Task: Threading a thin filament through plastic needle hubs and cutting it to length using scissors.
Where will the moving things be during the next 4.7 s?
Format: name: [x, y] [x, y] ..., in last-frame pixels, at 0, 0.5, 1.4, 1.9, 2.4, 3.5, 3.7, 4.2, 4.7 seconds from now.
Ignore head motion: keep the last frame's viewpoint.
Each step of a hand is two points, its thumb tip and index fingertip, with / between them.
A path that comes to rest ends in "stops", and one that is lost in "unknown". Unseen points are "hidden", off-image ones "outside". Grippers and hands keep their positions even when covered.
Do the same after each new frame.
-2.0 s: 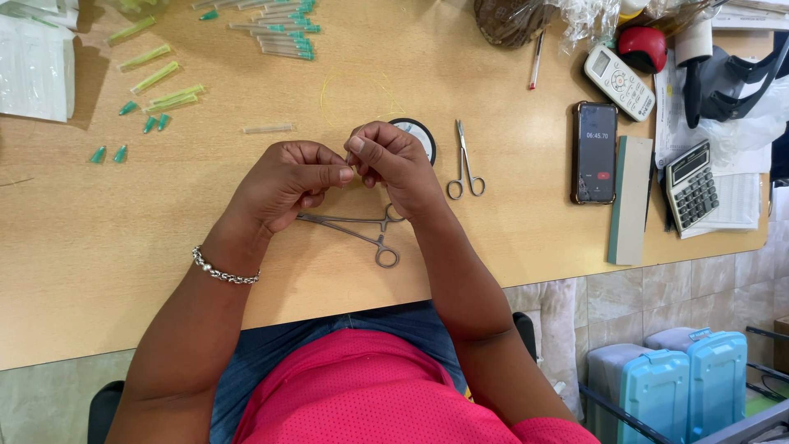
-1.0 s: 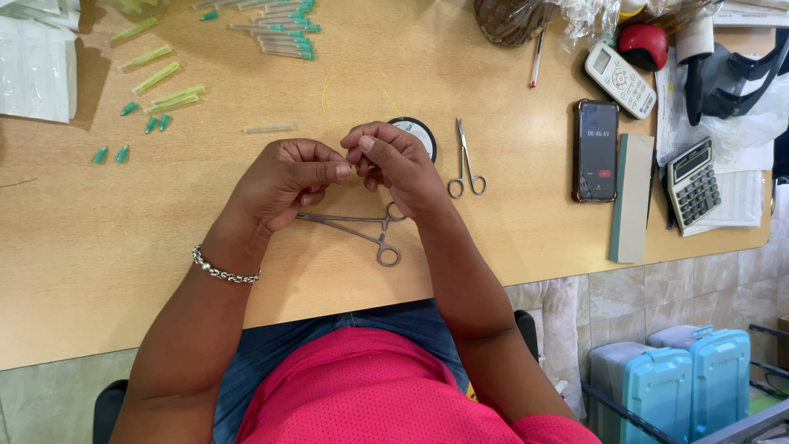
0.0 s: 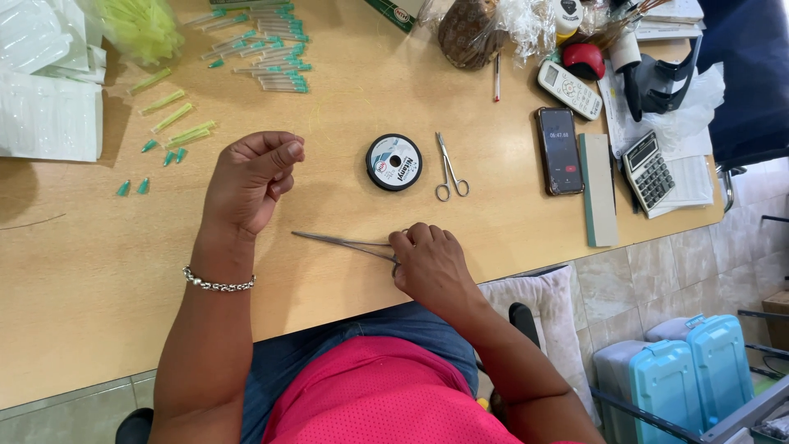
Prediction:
steel locking forceps: [353, 244] [380, 205] [355, 201] [354, 203] [356, 200] [356, 199] [356, 199] [352, 197] [361, 201]
thin yellow filament with needle tip: [302, 139] [334, 158] [341, 179] [340, 180] [344, 180] [346, 175] [345, 176] [336, 174] [327, 162]
left hand: [303, 143]/[299, 142] [334, 163]/[329, 159] [344, 183]/[339, 174] [343, 185]/[337, 174] [343, 188]/[339, 176] [345, 178]/[345, 172] [344, 178]/[343, 173] [337, 176]/[337, 168] [327, 170]/[325, 158]
right hand: [407, 266]/[398, 243] [408, 289]/[356, 252] [421, 256]/[353, 261] [408, 255]/[367, 266] [389, 253]/[373, 270] [425, 243]/[346, 266] [422, 240]/[352, 265] [407, 237]/[366, 263] [395, 247]/[355, 263]

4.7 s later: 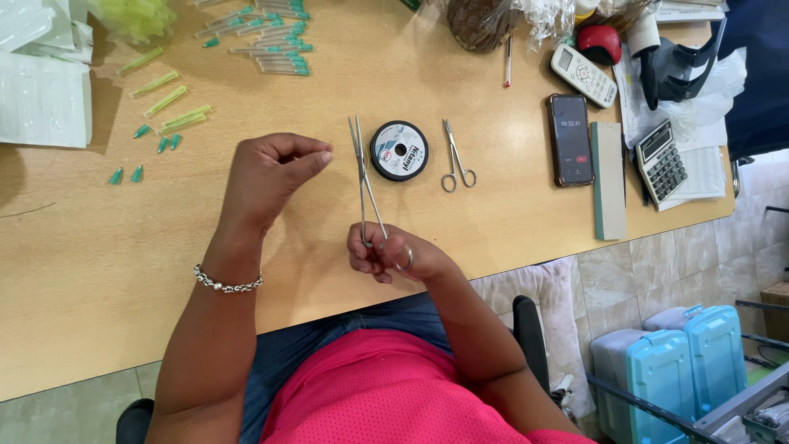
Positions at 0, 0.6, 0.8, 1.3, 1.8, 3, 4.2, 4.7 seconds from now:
steel locking forceps: [367, 191] [377, 210] [371, 206] [371, 200] [373, 206] [350, 252] [353, 226] [353, 226]
thin yellow filament with needle tip: [332, 149] [332, 149] [337, 156] [340, 164] [341, 168] [298, 132] [324, 150] [332, 156]
left hand: [332, 158]/[329, 145] [333, 159]/[330, 148] [335, 166]/[334, 157] [340, 174]/[338, 161] [341, 177]/[340, 162] [303, 139]/[297, 121] [324, 161]/[322, 156] [330, 164]/[333, 158]
right hand: [403, 240]/[360, 255] [382, 282]/[393, 268] [378, 279]/[391, 262] [378, 267]/[394, 259] [381, 274]/[397, 262] [396, 272]/[390, 231] [333, 139]/[332, 138] [337, 147]/[336, 145]

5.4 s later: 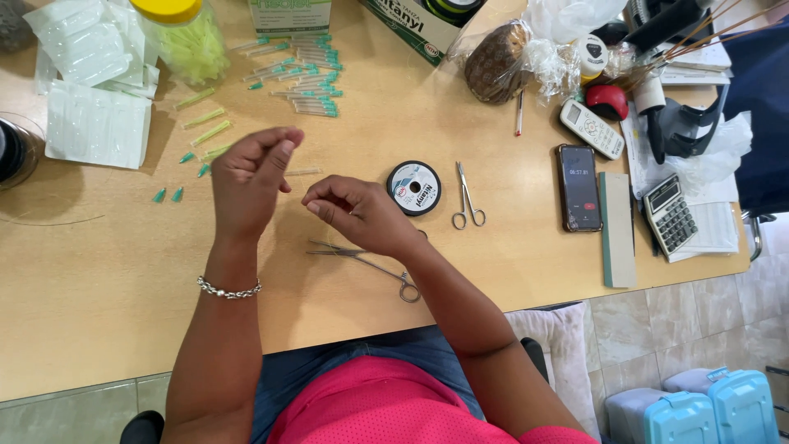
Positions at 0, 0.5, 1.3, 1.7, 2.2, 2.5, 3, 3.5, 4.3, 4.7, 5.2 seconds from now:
thin yellow filament with needle tip: [303, 173] [341, 173] [325, 166] [302, 155] [341, 178] [317, 158] [306, 155] [349, 181] [339, 152] [338, 154] [341, 180]
left hand: [289, 141]/[291, 131] [329, 198]/[337, 189] [312, 172]/[315, 149] [298, 162]/[301, 136] [330, 196]/[338, 177] [312, 156]/[312, 135] [300, 162]/[305, 139] [343, 194]/[352, 180] [332, 166]/[342, 154] [333, 165]/[343, 159] [344, 202]/[342, 183]
right hand: [310, 203]/[305, 199] [344, 145]/[342, 141] [327, 168]/[324, 163] [320, 185]/[319, 182] [350, 157]/[348, 154] [333, 185]/[329, 181] [339, 172]/[337, 169] [356, 152]/[354, 152] [342, 165]/[344, 165] [342, 170]/[345, 171] [357, 185]/[346, 139]

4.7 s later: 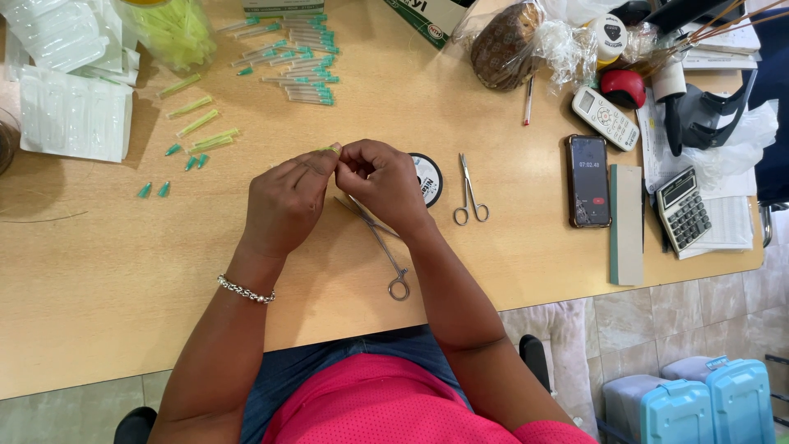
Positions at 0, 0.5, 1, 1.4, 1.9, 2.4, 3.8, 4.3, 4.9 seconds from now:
thin yellow filament with needle tip: [333, 149] [337, 178] [344, 200] [345, 187] [338, 169] [337, 162] [336, 170] [325, 172] [323, 172]
left hand: [327, 162]/[338, 156] [340, 201]/[337, 181] [344, 218]/[340, 180] [337, 188]/[324, 157] [337, 175]/[324, 154] [328, 169]/[314, 153] [329, 172]/[315, 154] [325, 177]/[308, 154] [317, 170]/[300, 149]
right hand: [337, 166]/[341, 167] [353, 184]/[341, 134] [344, 215]/[335, 196] [340, 173]/[340, 173] [346, 161]/[345, 162] [345, 154]/[347, 158] [332, 182]/[319, 149] [328, 179]/[322, 167] [330, 171]/[328, 168]

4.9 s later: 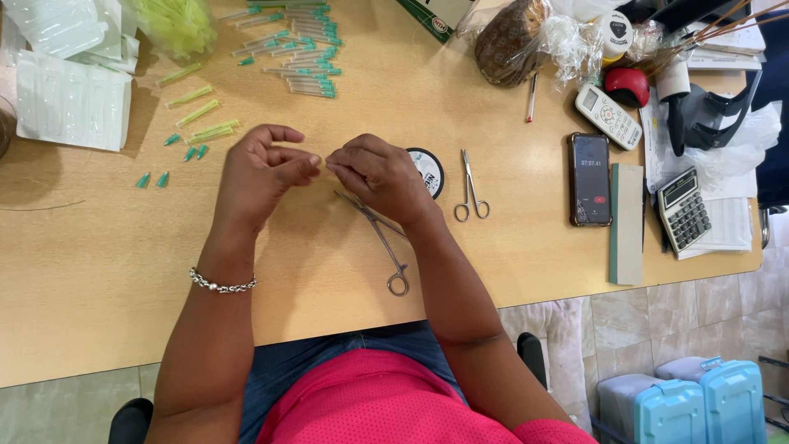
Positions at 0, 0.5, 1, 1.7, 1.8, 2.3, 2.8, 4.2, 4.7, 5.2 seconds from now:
thin yellow filament with needle tip: [324, 164] [337, 154] [338, 152] [331, 155] [331, 155] [332, 154] [338, 152] [338, 174] stops
clear plastic needle cap: hidden [300, 150] [324, 153] [323, 155] [322, 155] [324, 157] [331, 153] [332, 174] stops
left hand: [317, 163]/[301, 141] [301, 149]/[297, 147] [320, 152]/[326, 151] [324, 156]/[323, 141] [324, 158]/[323, 141] [326, 158]/[323, 144] [328, 162]/[335, 151] [335, 181]/[335, 179] [333, 173]/[332, 170] [333, 176]/[332, 173]
right hand: [331, 163]/[329, 160] [344, 154]/[342, 151] [345, 151]/[342, 149] [341, 151]/[336, 147] [340, 150]/[335, 147] [331, 161]/[328, 142] [349, 153]/[346, 140] [338, 172]/[335, 163] stops

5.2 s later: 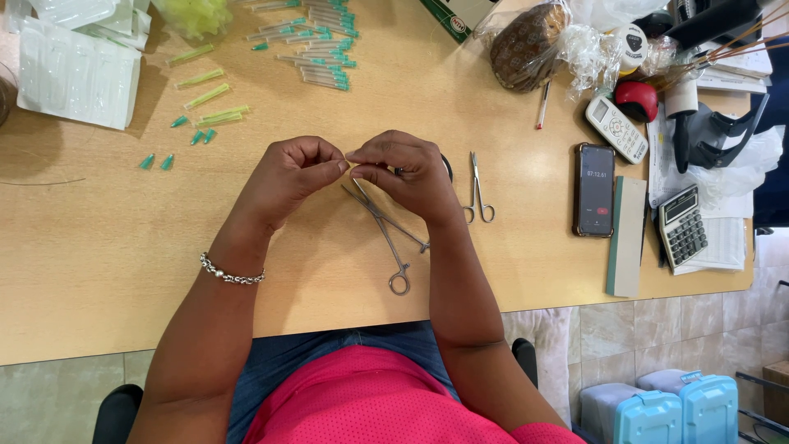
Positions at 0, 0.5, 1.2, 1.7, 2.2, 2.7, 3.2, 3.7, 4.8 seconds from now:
thin yellow filament with needle tip: [349, 165] [351, 165] [349, 160] [347, 155] [346, 150] [341, 149] [334, 140] [216, 87] [211, 88]
clear plastic needle cap: [343, 164] [345, 163] [343, 160] [342, 155] [341, 151] [338, 149] [331, 141] [216, 87] [211, 88]
left hand: [345, 170]/[344, 166] [349, 169]/[348, 166] [340, 163]/[352, 143] [343, 159]/[345, 140] [344, 161]/[340, 145] [344, 158]/[337, 141] [339, 149]/[331, 134] [197, 75]/[201, 71] [348, 141]/[353, 135]
right hand: [347, 171]/[348, 155] [350, 167]/[350, 158] [357, 159]/[358, 152] [350, 155]/[352, 147] [351, 148]/[356, 141] [347, 149]/[351, 145] [342, 149]/[340, 139] [346, 144]/[339, 140] [356, 137]/[365, 139]

